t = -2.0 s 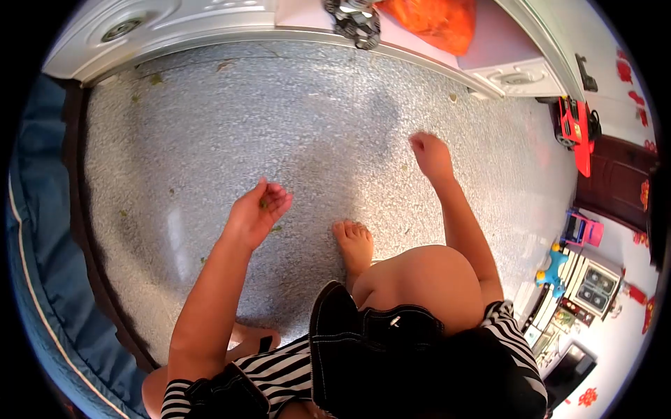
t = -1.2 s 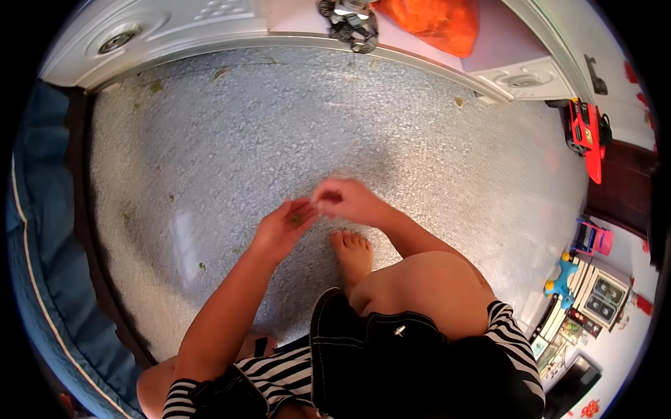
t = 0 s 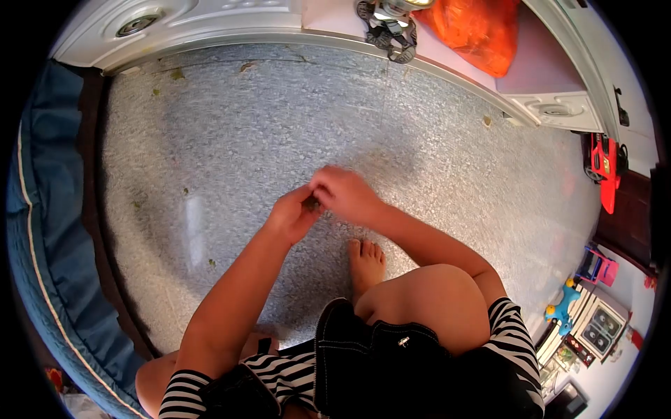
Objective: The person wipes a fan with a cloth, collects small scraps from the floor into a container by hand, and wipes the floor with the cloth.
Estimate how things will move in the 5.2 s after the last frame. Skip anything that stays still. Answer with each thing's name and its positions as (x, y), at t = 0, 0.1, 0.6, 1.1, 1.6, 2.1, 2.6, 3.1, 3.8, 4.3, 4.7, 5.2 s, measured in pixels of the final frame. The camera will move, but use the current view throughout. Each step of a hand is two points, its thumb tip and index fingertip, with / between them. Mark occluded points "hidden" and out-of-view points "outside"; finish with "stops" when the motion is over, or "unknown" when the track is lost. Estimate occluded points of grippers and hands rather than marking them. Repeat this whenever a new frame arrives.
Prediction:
small clear plastic container: hidden hidden hidden (249, 188) (185, 281) (199, 285) (197, 287) (197, 286) (190, 287) (176, 273) (173, 269) (160, 273)
left hand: (306, 184)/(320, 185) (303, 180)/(316, 178) (308, 145)/(317, 123) (223, 171)/(241, 157) (173, 277)/(186, 265) (187, 284)/(197, 269) (189, 290)/(197, 272) (189, 290)/(194, 272) (181, 288)/(187, 274) (166, 276)/(174, 260) (163, 270)/(169, 256) (154, 278)/(158, 263)
right hand: (319, 191)/(315, 185) (338, 145)/(338, 141) (328, 154)/(335, 153) (262, 177)/(269, 172) (284, 246)/(277, 241) (190, 297)/(182, 294) (244, 252)/(241, 250) (193, 293)/(185, 290) (191, 283)/(186, 280) (181, 194)/(175, 191) (158, 269)/(153, 269) (138, 199)/(136, 199)

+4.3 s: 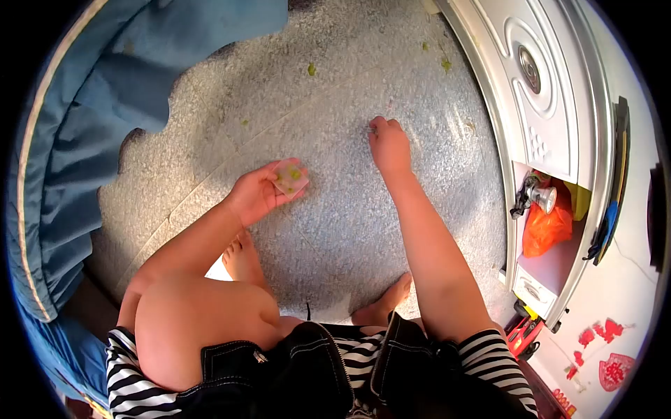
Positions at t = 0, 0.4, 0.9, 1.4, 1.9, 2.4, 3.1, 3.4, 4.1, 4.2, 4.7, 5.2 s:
small clear plastic container: (290, 176) (284, 166) (256, 150) (245, 155) (241, 169) (272, 166) (294, 163) (293, 168) (301, 165) (295, 165) (282, 163) (278, 151)
left hand: (279, 168)/(299, 162) (274, 154)/(291, 149) (244, 147)/(262, 137) (234, 147)/(252, 138) (235, 158)/(251, 151) (261, 159)/(280, 148) (282, 151)/(299, 146) (283, 154)/(300, 151) (289, 157)/(307, 150) (283, 156)/(300, 148) (271, 156)/(286, 147) (266, 143)/(282, 137)
right hand: (375, 131)/(375, 122) (301, 159)/(298, 153) (313, 66)/(311, 63) (255, 135)/(247, 128) (243, 157)/(238, 149) (349, 129)/(348, 124) (337, 143)/(337, 132) (416, 110)/(416, 109) (408, 122)/(409, 118) (442, 118)/(441, 115) (440, 64)/(442, 62) (408, 54)/(409, 50)

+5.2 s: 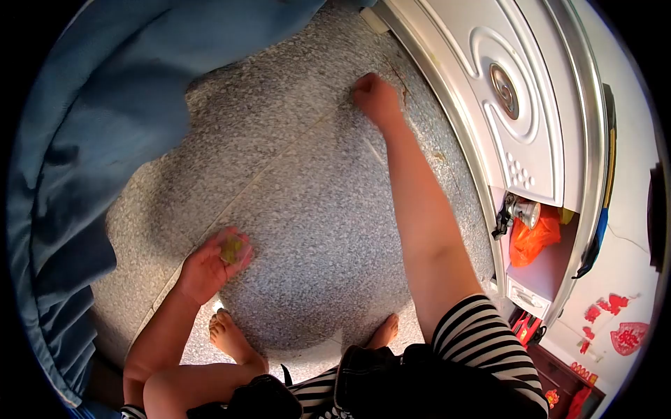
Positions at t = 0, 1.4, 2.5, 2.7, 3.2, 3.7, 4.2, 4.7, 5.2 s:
small clear plastic container: (233, 249) (222, 243) (273, 267) (288, 282) (272, 272) (225, 275) (229, 268) (220, 270) (212, 272)
blue and black cloth: hidden hidden (598, 255) (598, 255) (542, 223) (417, 103) (339, 123) (306, 155) (328, 52)
left hand: (218, 246)/(234, 229) (203, 228)/(227, 224) (259, 252)/(281, 246) (270, 266)/(293, 256) (252, 260)/(274, 248) (206, 261)/(225, 254) (206, 253)/(230, 247) unknown
right hand: (358, 92)/(358, 86) (407, 93)/(401, 75) (364, 259)/(364, 253) (603, 234)/(619, 231) (535, 233)/(551, 220) (399, 95)/(415, 86) (366, 115)/(363, 101) (311, 174)/(295, 162) (290, 49)/(294, 32)

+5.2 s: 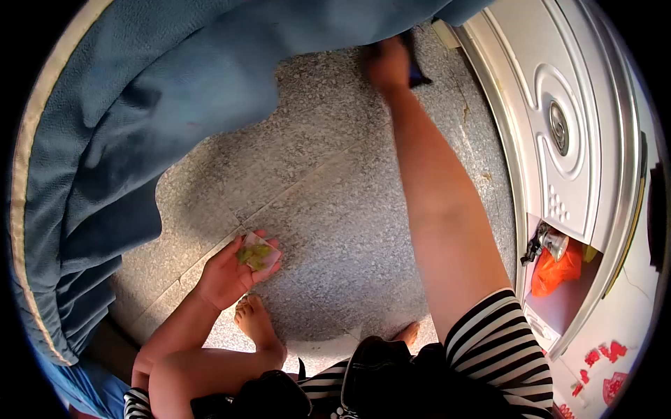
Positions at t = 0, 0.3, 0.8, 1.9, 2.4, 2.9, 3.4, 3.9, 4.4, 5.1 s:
small clear plastic container: (258, 253) (267, 252) (283, 285) (289, 275) (286, 266) (292, 268) (300, 269) (258, 255) (195, 303) (196, 366)
blue and black cloth: (404, 58) (273, 149) (435, 126) (415, 224) (415, 224) (415, 224) (415, 224) (402, 179) (313, 304) (227, 306)
left hand: (237, 234)/(262, 231) (247, 232)/(274, 230) (270, 270)/(295, 268) (275, 261)/(296, 260) (273, 253)/(294, 251) (280, 255)/(301, 254) (285, 257)/(307, 254) (246, 247)/(265, 241) (175, 305)/(190, 282) (185, 373)/(183, 354)
right hand: (366, 47)/(371, 31) (288, 173)/(262, 171) (436, 143)/(429, 125) (346, 223)/(336, 213) (306, 263)/(304, 257) (304, 280)/(302, 276) (325, 268)/(324, 262) (399, 183)/(403, 163) (333, 285)/(320, 284) (255, 258)/(234, 260)

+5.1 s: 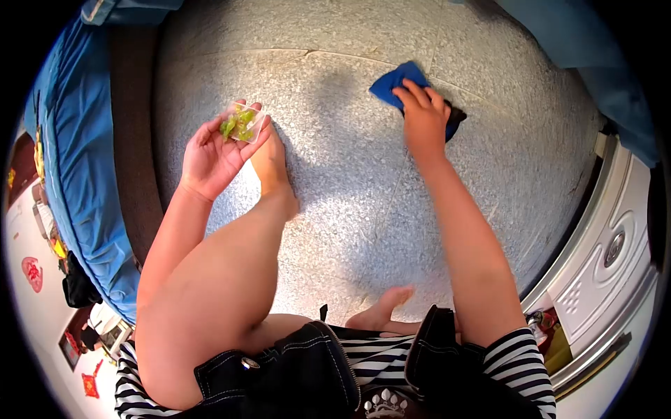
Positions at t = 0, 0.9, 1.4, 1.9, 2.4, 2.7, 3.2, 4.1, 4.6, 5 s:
small clear plastic container: (242, 124) (238, 159) (254, 155) (237, 165) (227, 176) (234, 168) (327, 111) (397, 129) (394, 128) (386, 122)
blue and black cloth: (413, 94) (316, 211) (316, 211) (367, 132) (330, 157) (471, 49) (478, 26) (562, 178) (557, 184) (557, 184)
left hand: (220, 118)/(245, 99) (217, 157)/(237, 136) (237, 143)/(262, 132) (216, 156)/(241, 145) (209, 169)/(229, 158) (218, 152)/(244, 144) (318, 84)/(339, 98) (399, 104)/(409, 120) (399, 104)/(406, 121) (390, 98)/(398, 115)
right hand: (413, 106)/(398, 88) (329, 241)/(329, 237) (248, 171)/(236, 164) (382, 140)/(368, 119) (343, 175)/(327, 153) (458, 59)/(473, 42) (449, 17)/(452, 10) (552, 172)/(566, 170) (599, 194)/(605, 181) (597, 204)/(604, 197)

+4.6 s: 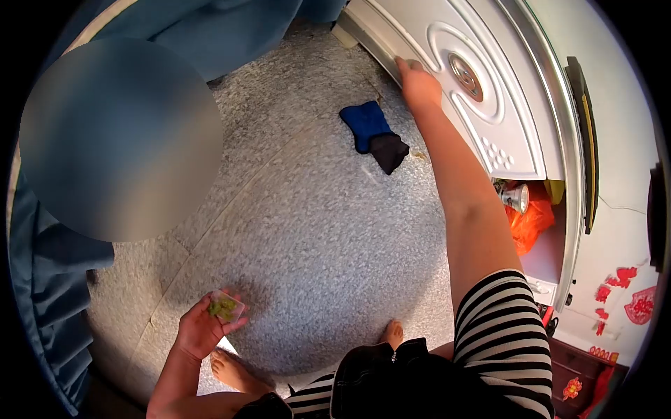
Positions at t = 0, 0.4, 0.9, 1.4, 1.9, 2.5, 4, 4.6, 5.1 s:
small clear plastic container: (225, 308) (219, 309) (216, 312) (223, 298) (226, 287) (217, 301) (216, 315) (196, 312) (207, 313)
left hand: (207, 296)/(226, 290) (201, 298)/(219, 292) (198, 302)/(217, 294) (203, 288)/(222, 281) (205, 278)/(227, 269) (197, 292)/(215, 284) (201, 307)/(218, 300) (182, 304)/(197, 296) (188, 305)/(206, 296)
right hand: (408, 78)/(398, 61) (417, 86)/(413, 72) (415, 78)/(413, 74) (320, 180)/(322, 176) (266, 249)/(259, 242) (416, 85)/(414, 81) (212, 282)/(203, 275) (194, 310)/(190, 302) (360, 151)/(362, 128)

